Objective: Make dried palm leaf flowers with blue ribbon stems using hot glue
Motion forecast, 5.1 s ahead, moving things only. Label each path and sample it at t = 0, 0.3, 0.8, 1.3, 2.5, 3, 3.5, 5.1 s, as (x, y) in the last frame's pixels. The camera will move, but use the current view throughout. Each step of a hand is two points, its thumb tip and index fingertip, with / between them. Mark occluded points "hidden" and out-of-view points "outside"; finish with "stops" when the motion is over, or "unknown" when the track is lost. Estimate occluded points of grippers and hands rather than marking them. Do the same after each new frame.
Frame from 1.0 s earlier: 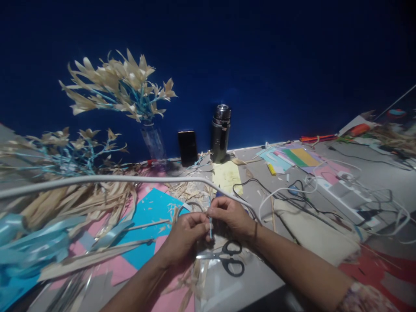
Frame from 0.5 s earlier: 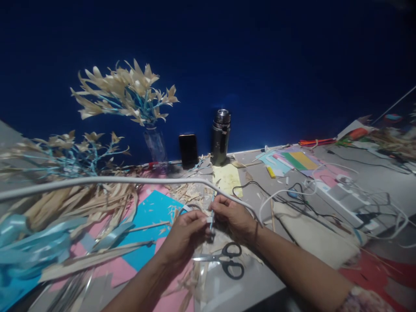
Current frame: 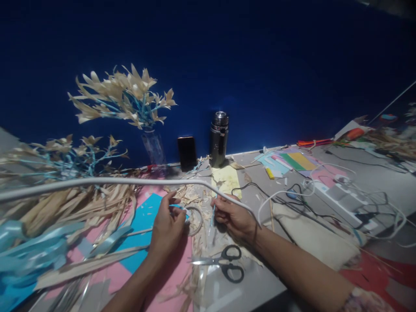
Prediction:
blue ribbon-wrapped flower stem: (213, 216) (210, 216) (209, 218) (215, 210) hidden hidden (217, 191) hidden
left hand: (188, 208)/(184, 203) (207, 214)/(208, 222) (211, 218)/(216, 225) (207, 216)/(205, 225) (146, 215)/(145, 221) unknown
right hand: (213, 202)/(214, 207) (210, 204)/(213, 212) (208, 205)/(213, 212) (212, 201)/(217, 210) (206, 212)/(207, 219) (206, 216)/(205, 215) (216, 191)/(218, 199) (239, 174)/(236, 176)

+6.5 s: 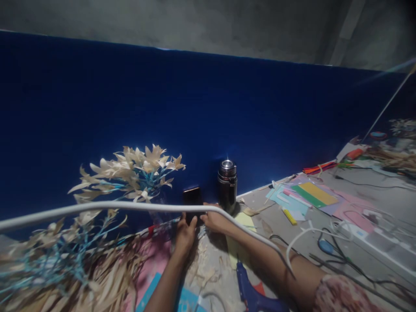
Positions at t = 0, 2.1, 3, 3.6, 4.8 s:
black smartphone: (194, 205) (210, 238) (209, 237) (207, 236) (217, 240)
left hand: (193, 217)/(189, 209) (191, 231)/(218, 219) (193, 229)/(219, 221) (191, 229)/(218, 230) (202, 231)/(221, 227)

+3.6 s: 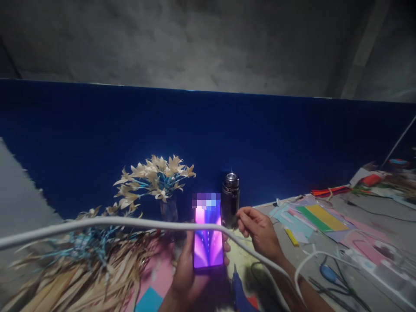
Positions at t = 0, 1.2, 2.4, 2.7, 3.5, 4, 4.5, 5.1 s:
black smartphone: (208, 232) (215, 236) (209, 234) stops
left hand: (195, 227)/(218, 231) (204, 230)/(220, 229) (200, 225)/(217, 225) stops
right hand: (238, 212)/(237, 218) (213, 268)/(212, 231) (235, 266)/(223, 233) (240, 263)/(229, 230) (233, 276)/(219, 238) (325, 220)/(299, 201) unknown

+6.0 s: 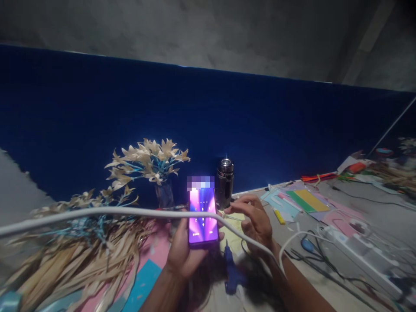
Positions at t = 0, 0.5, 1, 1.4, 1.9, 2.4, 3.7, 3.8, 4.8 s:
black smartphone: (203, 213) (212, 218) (209, 217) (209, 217) (206, 215) (206, 215) (206, 215) (205, 214) (198, 198)
left hand: (192, 209)/(210, 206) (203, 211)/(217, 206) (199, 211)/(216, 214) (199, 211)/(216, 209) (197, 210)/(214, 206) (197, 210)/(214, 207) (196, 208)/(214, 210) (196, 207)/(214, 209) (179, 216)/(183, 213)
right hand: (244, 224)/(231, 208) (224, 240)/(212, 209) (258, 215)/(246, 195) (239, 228)/(227, 208) (239, 233)/(223, 212) (238, 229)/(226, 206) (293, 187)/(275, 180) (284, 184)/(270, 180) (200, 174)/(202, 184)

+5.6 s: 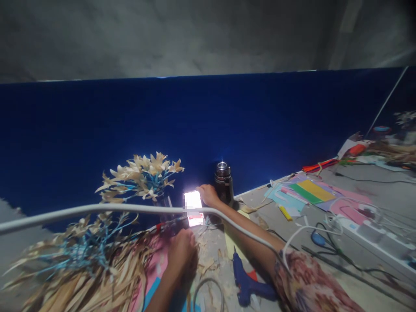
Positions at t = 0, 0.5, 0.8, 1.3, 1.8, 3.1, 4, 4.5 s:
blue ribbon-wrapped flower stem: hidden hidden hidden (224, 265) (226, 258) (219, 265) (196, 252) (193, 251)
dried palm leaf flower: hidden hidden hidden hidden hidden (254, 216) (245, 209) (237, 216)
right hand: (195, 191)/(198, 190) (209, 222)/(211, 226) (222, 251)/(221, 259) (222, 275)/(224, 276) (224, 272)/(225, 274) (221, 282)/(219, 280) (242, 215)/(243, 211) (236, 211)/(236, 212)

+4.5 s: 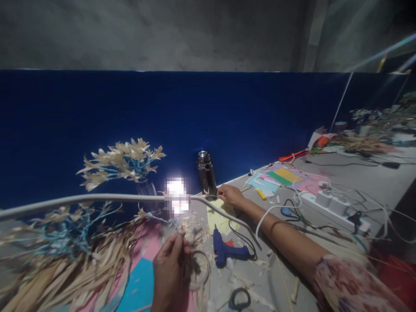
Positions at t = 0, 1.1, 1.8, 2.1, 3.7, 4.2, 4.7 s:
blue ribbon-wrapped flower stem: (172, 224) (186, 233) (193, 235) (192, 232) (202, 239) (194, 240) (197, 239)
dried palm leaf flower: (215, 196) (213, 208) (214, 207) (208, 208) (216, 216) (200, 243) (199, 234)
left hand: (185, 234)/(183, 234) (196, 240)/(195, 233) (198, 241)/(198, 238) (200, 242)/(200, 240) (206, 245)/(207, 239) (205, 243)/(197, 236) (207, 245)/(199, 233)
right hand: (216, 194)/(216, 196) (205, 219)/(208, 223) (207, 220)/(211, 223) (206, 229)/(207, 233) (208, 222)/(212, 229) (203, 239)/(199, 245) (204, 235)/(201, 240)

